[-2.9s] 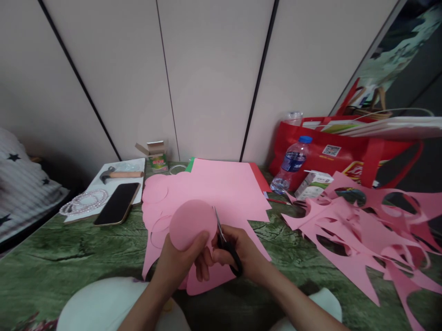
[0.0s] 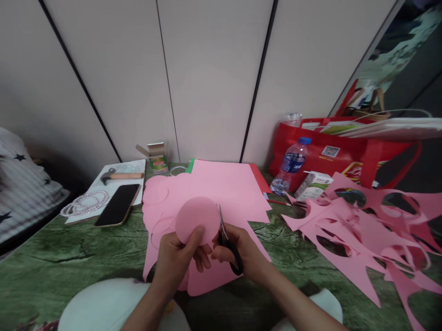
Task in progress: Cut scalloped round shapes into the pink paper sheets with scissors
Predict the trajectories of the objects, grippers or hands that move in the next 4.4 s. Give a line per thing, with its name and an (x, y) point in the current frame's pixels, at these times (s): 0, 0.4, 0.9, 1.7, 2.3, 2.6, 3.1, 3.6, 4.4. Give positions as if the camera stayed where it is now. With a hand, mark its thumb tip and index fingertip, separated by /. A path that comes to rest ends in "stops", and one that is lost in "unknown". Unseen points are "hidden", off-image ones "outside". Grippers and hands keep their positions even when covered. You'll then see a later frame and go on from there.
black-handled scissors: (226, 241) (227, 242) (227, 240) (234, 232) (236, 231) (244, 216) (247, 222) stops
pink paper circle: (198, 221) (200, 222) (199, 222) (191, 219) (200, 220) (178, 211) (176, 204) (176, 205) hidden
left hand: (206, 229)/(210, 255) (209, 230)/(211, 260) (208, 229)/(210, 260) (199, 222)/(205, 251) (212, 226)/(216, 250) (190, 212)/(196, 227) (180, 210)/(186, 214) (183, 209)/(189, 211) (194, 214)/(194, 211)
right hand: (211, 254)/(217, 246) (213, 255)/(216, 246) (213, 253)/(218, 248) (213, 235)/(221, 233) (216, 235)/(221, 226) (241, 224)/(239, 215) (245, 224)/(246, 217) (247, 225)/(249, 218) (252, 227)/(245, 221)

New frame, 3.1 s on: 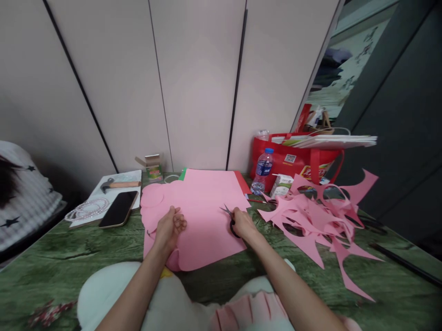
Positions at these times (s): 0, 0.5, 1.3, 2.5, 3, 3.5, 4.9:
black-handled scissors: (231, 218) (230, 217) (229, 216) (240, 201) (220, 214) (210, 227) (216, 220)
pink paper sheet with curved cut edge: (204, 234) (204, 234) (202, 234) (205, 186) (184, 183) (181, 198) (182, 210)
left hand: (176, 207)/(180, 209) (178, 206)/(183, 208) (187, 208)/(187, 207) (210, 212)/(211, 211) (194, 193)/(192, 191) (199, 200)/(197, 204) (205, 208)/(205, 217)
right hand: (229, 219)/(230, 214) (230, 220)/(232, 214) (234, 221)/(229, 217) (229, 197)/(237, 198) (209, 217)/(213, 213) (196, 242)/(200, 227) (202, 227)/(209, 218)

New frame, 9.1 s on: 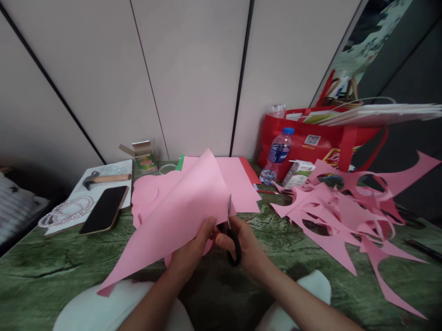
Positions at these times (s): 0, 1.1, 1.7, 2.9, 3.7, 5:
pink paper sheet with curved cut edge: (180, 212) (179, 212) (177, 208) (179, 207) stops
left hand: (212, 217)/(216, 232) (208, 216)/(210, 232) (206, 214)/(205, 221) (208, 216)/(207, 222) (204, 212)/(202, 210) (211, 218)/(209, 219)
right hand: (214, 237)/(216, 230) (212, 234)/(216, 233) (207, 242)/(214, 234) (212, 231)/(216, 222) (210, 236)/(213, 221) (213, 230)/(216, 218)

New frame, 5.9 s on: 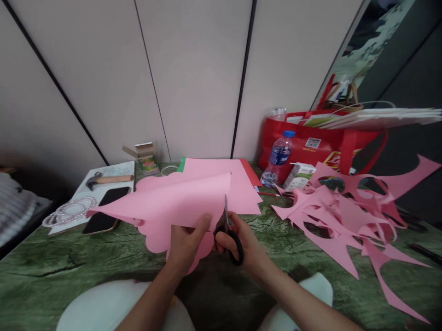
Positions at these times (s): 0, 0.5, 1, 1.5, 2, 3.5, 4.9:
pink paper sheet with curved cut edge: (180, 201) (179, 201) (186, 199) (187, 199) (187, 198) (192, 197) (195, 196)
left hand: (209, 213)/(203, 211) (207, 212)/(202, 214) (215, 218)/(210, 227) (213, 217)/(207, 230) (211, 215)/(205, 229) (216, 219)/(212, 232) (211, 215)/(205, 228)
right hand: (215, 232)/(217, 221) (213, 233)/(216, 221) (215, 233)/(221, 214) (214, 232)/(219, 215) (215, 230)/(218, 217) (215, 232)/(216, 223) (213, 232)/(216, 231)

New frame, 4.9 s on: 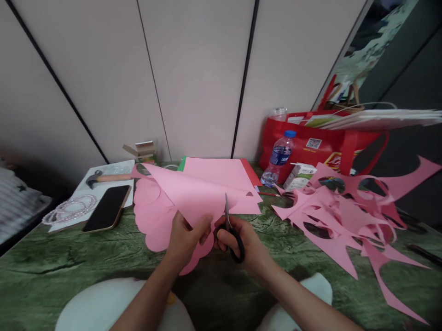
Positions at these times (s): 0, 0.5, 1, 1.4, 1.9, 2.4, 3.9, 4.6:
left hand: (211, 214)/(205, 227) (209, 212)/(201, 218) (207, 210)/(203, 220) (213, 216)/(209, 231) (213, 216)/(208, 232) (211, 214)/(205, 229) (207, 214)/(203, 226) (209, 216)/(203, 225)
right hand: (213, 231)/(216, 230) (213, 233)/(215, 232) (212, 234)/(214, 235) (211, 236)/(214, 232) (212, 234)/(218, 235) (212, 232)/(218, 236) (209, 240)/(211, 234) (211, 242)/(218, 228)

